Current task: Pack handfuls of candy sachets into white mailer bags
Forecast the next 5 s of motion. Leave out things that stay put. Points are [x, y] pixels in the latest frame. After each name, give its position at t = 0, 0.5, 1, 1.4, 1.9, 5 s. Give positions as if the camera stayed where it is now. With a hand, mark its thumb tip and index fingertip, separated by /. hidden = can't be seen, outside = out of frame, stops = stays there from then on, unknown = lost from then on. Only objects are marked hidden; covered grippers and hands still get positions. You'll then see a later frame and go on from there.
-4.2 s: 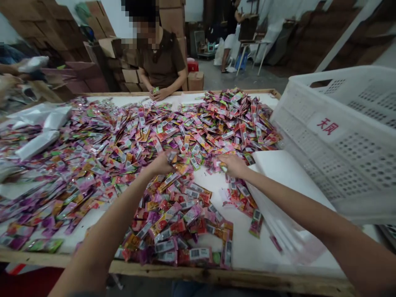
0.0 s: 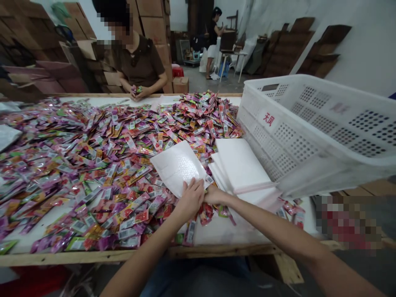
handful of candy sachets: [209, 206] [203, 213] [206, 207] [195, 206] [197, 204] hidden
white mailer bag: [179, 167] [183, 173] [198, 172] [192, 177] [193, 175] [197, 222]
left hand: [201, 193]/[205, 192] [193, 196]/[192, 188] [185, 217]/[189, 195] [191, 219]/[194, 207] [191, 212]/[192, 212] [209, 262]/[212, 278]
right hand: [200, 201]/[199, 200] [191, 200]/[195, 203] [199, 194]/[201, 196] [193, 195]/[198, 199] [199, 200]/[196, 202] unknown

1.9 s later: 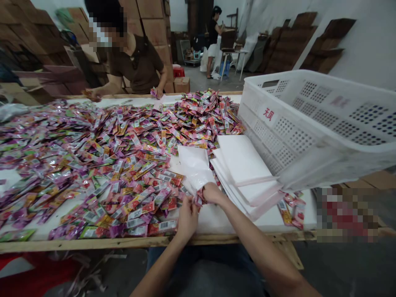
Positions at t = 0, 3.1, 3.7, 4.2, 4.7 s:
white mailer bag: [196, 168] [200, 208] [199, 208] [193, 220] [197, 204]
left hand: [194, 203]/[195, 203] [211, 246]/[214, 262] [198, 236]/[198, 242] [163, 235]/[174, 224] [179, 225]/[173, 231]

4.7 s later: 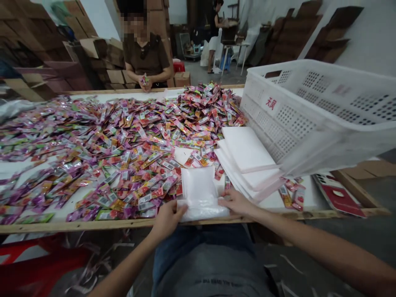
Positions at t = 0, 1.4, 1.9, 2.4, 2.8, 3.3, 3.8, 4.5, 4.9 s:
white mailer bag: [200, 194] [73, 113] stops
handful of candy sachets: hidden hidden hidden hidden hidden hidden [158, 137] [167, 134] [165, 132]
right hand: [217, 203]/[218, 204] [209, 211]/[208, 210] [199, 186]/[200, 186] [180, 141]/[184, 132] [186, 158]/[189, 148] [192, 143]/[194, 146] [196, 147]/[194, 145] [190, 152]/[193, 152] [191, 152]/[194, 152]

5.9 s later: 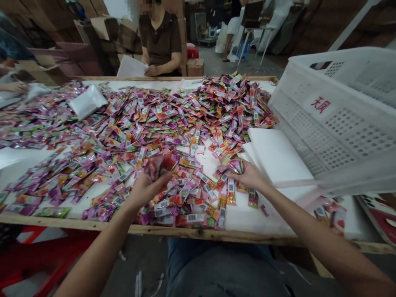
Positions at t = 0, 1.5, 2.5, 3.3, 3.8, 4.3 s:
handful of candy sachets: hidden [144, 168] [163, 137] [173, 145] [169, 142] [164, 139]
right hand: [226, 171]/[228, 164] [209, 174]/[204, 171] [205, 139]/[209, 135] [209, 152]/[213, 149] [234, 174]/[233, 166] [211, 154]/[213, 150]

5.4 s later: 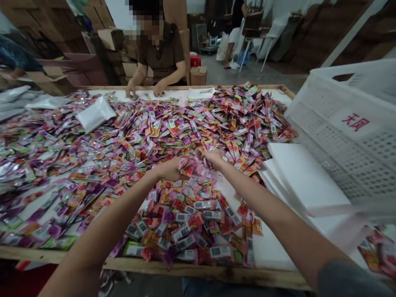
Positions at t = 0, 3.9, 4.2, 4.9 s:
handful of candy sachets: [192, 167] hidden [267, 220] [253, 204]
white mailer bag: [306, 177] [226, 190] [225, 184] [227, 181]
left hand: [191, 178]/[188, 174] [242, 221]/[242, 217] [245, 213]/[248, 215] [249, 205]/[253, 209]

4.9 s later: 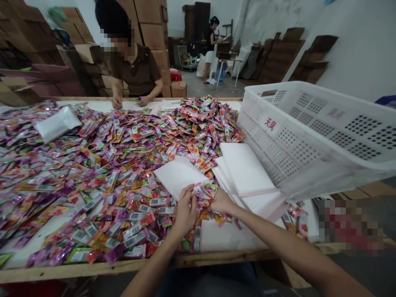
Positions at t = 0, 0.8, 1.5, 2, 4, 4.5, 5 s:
handful of candy sachets: [205, 196] [200, 194] [197, 191] [200, 193] hidden [197, 186] [222, 216]
white mailer bag: [179, 177] [177, 173] [177, 172] [177, 173] [180, 168] [180, 167] [199, 181]
left hand: [193, 195]/[198, 198] [190, 193]/[194, 188] [184, 187]/[190, 180] [186, 190]/[192, 190] [193, 198]/[192, 200] [193, 195]/[192, 196] [206, 226]/[214, 224]
right hand: [206, 209]/[202, 196] [204, 208]/[199, 182] [202, 198]/[199, 193] [202, 202]/[196, 186] unknown

